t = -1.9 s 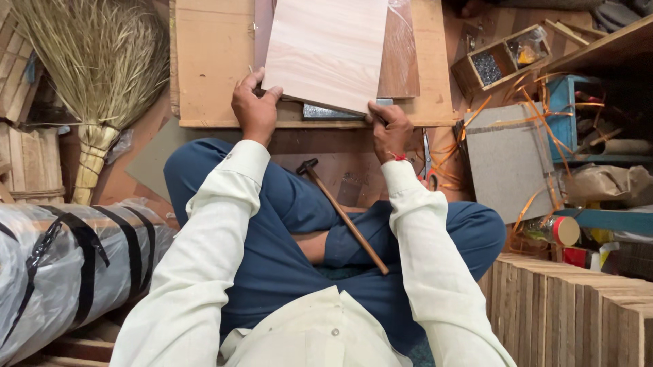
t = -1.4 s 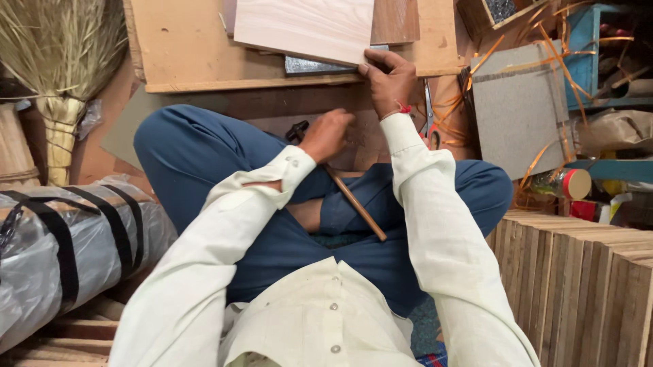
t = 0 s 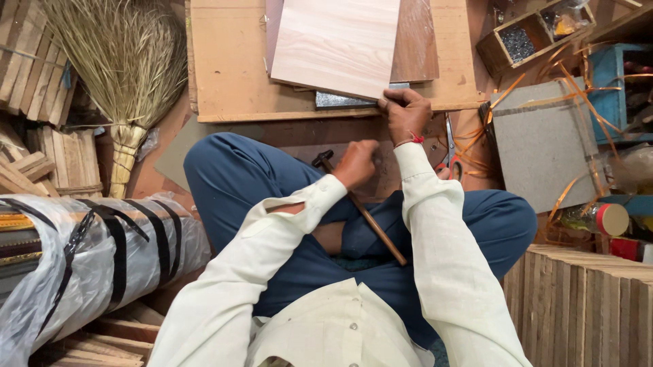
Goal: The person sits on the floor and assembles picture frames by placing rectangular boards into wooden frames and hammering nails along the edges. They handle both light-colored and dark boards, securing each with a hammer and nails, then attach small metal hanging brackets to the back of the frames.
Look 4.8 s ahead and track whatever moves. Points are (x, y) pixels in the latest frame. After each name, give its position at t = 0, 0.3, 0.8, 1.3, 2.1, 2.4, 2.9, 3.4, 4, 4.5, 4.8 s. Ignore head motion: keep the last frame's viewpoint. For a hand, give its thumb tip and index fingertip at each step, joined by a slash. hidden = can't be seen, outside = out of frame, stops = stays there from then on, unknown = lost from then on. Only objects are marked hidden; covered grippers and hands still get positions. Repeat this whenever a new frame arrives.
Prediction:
wooden-handled hammer: (364, 211) (364, 211) (364, 211) (364, 211) (362, 205) (398, 187) (412, 149) (414, 140) (414, 139) (405, 154) (434, 126)
left hand: (370, 157)/(378, 153) (281, 67)/(279, 65) (280, 66)/(276, 65) (364, 78)/(373, 76) (372, 83)/(379, 86) (374, 83)/(378, 87) (377, 86)/(379, 88) (376, 84)/(377, 89) (362, 79)/(367, 81) stops
right hand: (382, 99)/(386, 91) (381, 99)/(386, 91) (383, 101)/(388, 92) (382, 100)/(384, 93) (357, 205)/(352, 195) (389, 213)/(386, 200) (409, 182)/(418, 168) (414, 180)/(424, 164) (415, 182)/(424, 165) (404, 182)/(411, 169) (423, 179)/(437, 164)

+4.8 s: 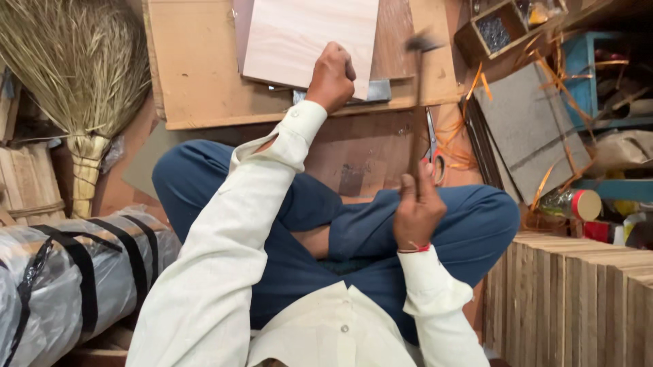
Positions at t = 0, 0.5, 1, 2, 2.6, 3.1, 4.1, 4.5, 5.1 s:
light wood-grain board on frame: (310, 36) (313, 33) (305, 18) outside (309, 37) (321, 46) (330, 46) stops
wooden-handled hammer: (416, 124) (430, 141) (408, 144) (407, 142) (417, 143) (464, 137) (427, 139) (389, 150) (388, 151)
left hand: (343, 74)/(347, 77) (364, 90)/(362, 76) (322, 95)/(317, 88) (306, 18)/(284, 7) (248, 52)/(240, 47) (258, 51)/(236, 35) (378, 148)/(371, 140) (360, 153)/(368, 148) (330, 89)/(340, 91)
right hand: (408, 179)/(421, 163) (417, 174)/(414, 164) (400, 167)/(394, 160) (398, 164)/(393, 155) (407, 167)/(402, 155) (457, 165)/(447, 150) (424, 167)/(415, 152) (388, 184)/(386, 166) (383, 183)/(384, 168)

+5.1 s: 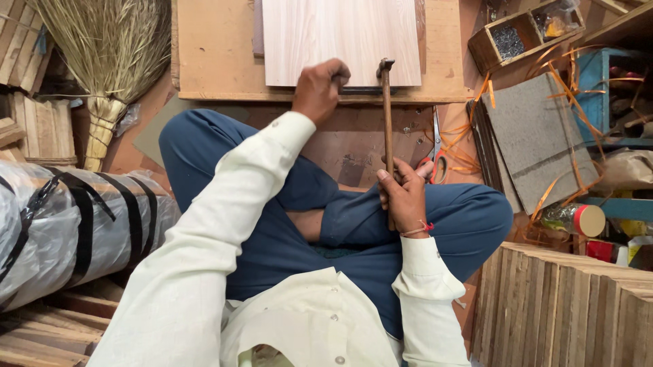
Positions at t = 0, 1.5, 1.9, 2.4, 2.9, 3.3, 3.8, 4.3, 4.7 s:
light wood-grain board on frame: (341, 36) (338, 42) (338, 38) (335, 29) (334, 28) (325, 49) (327, 36) stops
wooden-handled hammer: (389, 143) (384, 131) (398, 116) (379, 132) (381, 143) (452, 140) (435, 139) (431, 138) (431, 134)
left hand: (338, 77)/(347, 80) (345, 81)/(347, 84) (327, 75)/(332, 76) (330, 76)/(334, 76) (330, 73)/(334, 73) (318, 77)/(323, 77) (359, 144)/(363, 144) (366, 148)/(369, 146) (370, 146)/(373, 145)
right hand: (380, 171)/(383, 158) (384, 180)/(389, 165) (392, 180)/(401, 161) (382, 178)/(390, 164) (383, 178)/(391, 167) (433, 174)/(426, 164) (420, 171)/(414, 160) (416, 170)/(410, 160) (413, 169)/(409, 157)

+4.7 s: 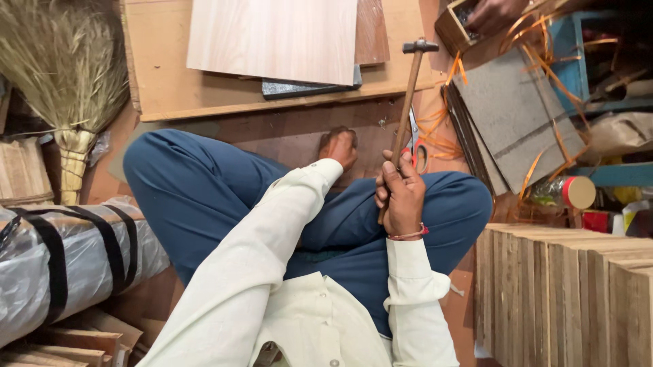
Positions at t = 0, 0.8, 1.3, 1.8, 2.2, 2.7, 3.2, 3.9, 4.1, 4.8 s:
light wood-grain board on frame: (273, 33) (273, 33) (264, 37) (265, 41) (266, 41) (267, 38) (269, 38) (272, 38) (273, 39) (266, 19)
wooden-handled hammer: (402, 127) (371, 148) (384, 148) (376, 140) (368, 137) (380, 129) (374, 140) (382, 131) (368, 145) (408, 122)
left hand: (351, 145)/(353, 144) (324, 83)/(335, 80) (334, 70)/(339, 74) (333, 77)/(340, 77) (340, 79)/(343, 81) (337, 72)/(339, 69) (329, 75)/(334, 75) (335, 79)/(338, 77) (337, 74)/(339, 74) (353, 98)/(354, 93)
right hand: (388, 164)/(384, 152) (366, 181)/(361, 169) (369, 183)/(370, 169) (368, 182)/(370, 173) (368, 182)/(376, 161) (372, 183)/(388, 155) (377, 180)/(382, 158) (382, 180)/(387, 160) (368, 180)/(375, 163) (397, 157)/(393, 146)

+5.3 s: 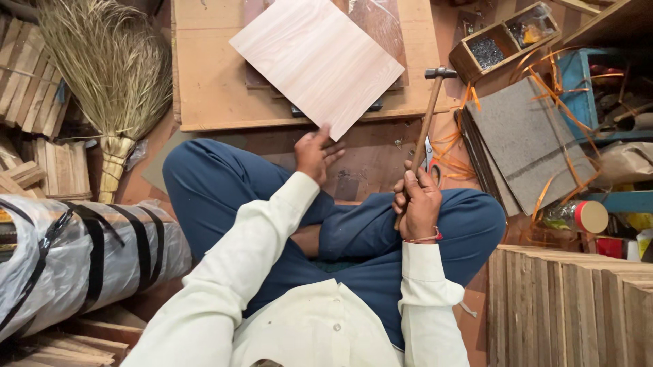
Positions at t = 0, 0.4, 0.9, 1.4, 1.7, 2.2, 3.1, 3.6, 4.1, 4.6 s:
light wood-grain board on frame: (316, 61) (328, 62) (322, 72) (324, 76) (324, 76) (324, 76) (322, 86) (322, 80) stops
wooden-handled hammer: (419, 148) (421, 145) (427, 147) (418, 149) (414, 149) (399, 155) (383, 150) (357, 155) (372, 138) (365, 140)
left hand: (326, 126)/(329, 130) (293, 100)/(295, 104) (280, 109)/(261, 94) (366, 164)/(364, 161) (367, 159)/(366, 156) (316, 132)/(321, 131) (320, 96)/(321, 93) (329, 96)/(328, 96) (320, 96)/(326, 95) (321, 98)/(325, 100)
right hand: (410, 174)/(407, 162) (409, 173)/(406, 163) (414, 179)/(409, 165) (403, 178)/(398, 167) (400, 178)/(394, 166) (385, 180)/(381, 169) (374, 188)/(378, 177) (366, 191)/(370, 174) (378, 192)/(385, 174) (381, 190)/(386, 167)

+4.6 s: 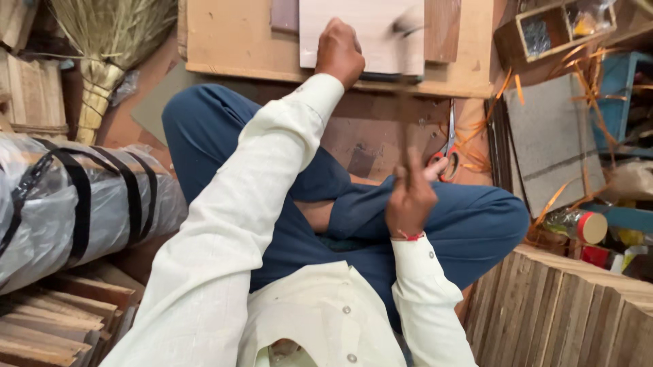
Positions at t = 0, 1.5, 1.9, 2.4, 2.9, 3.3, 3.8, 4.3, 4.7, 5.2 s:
light wood-grain board on frame: (361, 29) outside outside (378, 49) (343, 34) (363, 40) (364, 28) (363, 16) stops
wooden-handled hammer: (405, 114) (349, 192) stops
left hand: (348, 53)/(353, 55) (347, 49)/(343, 45) (365, 52)/(360, 43) (268, 10)/(292, 35) (323, 70)/(335, 65) (352, 111)/(354, 102) (357, 112)/(359, 110) (386, 139)/(384, 131) (375, 133)/(375, 135) (375, 129)/(377, 130)
right hand: (404, 170)/(416, 147) (392, 146)/(385, 135) (404, 73)/(384, 67) (448, 123)/(439, 107) (446, 133)/(452, 132) (436, 128)/(446, 133) (431, 135)/(439, 134) (392, 138)/(390, 132) (384, 135)/(384, 129) (384, 136)/(383, 131)

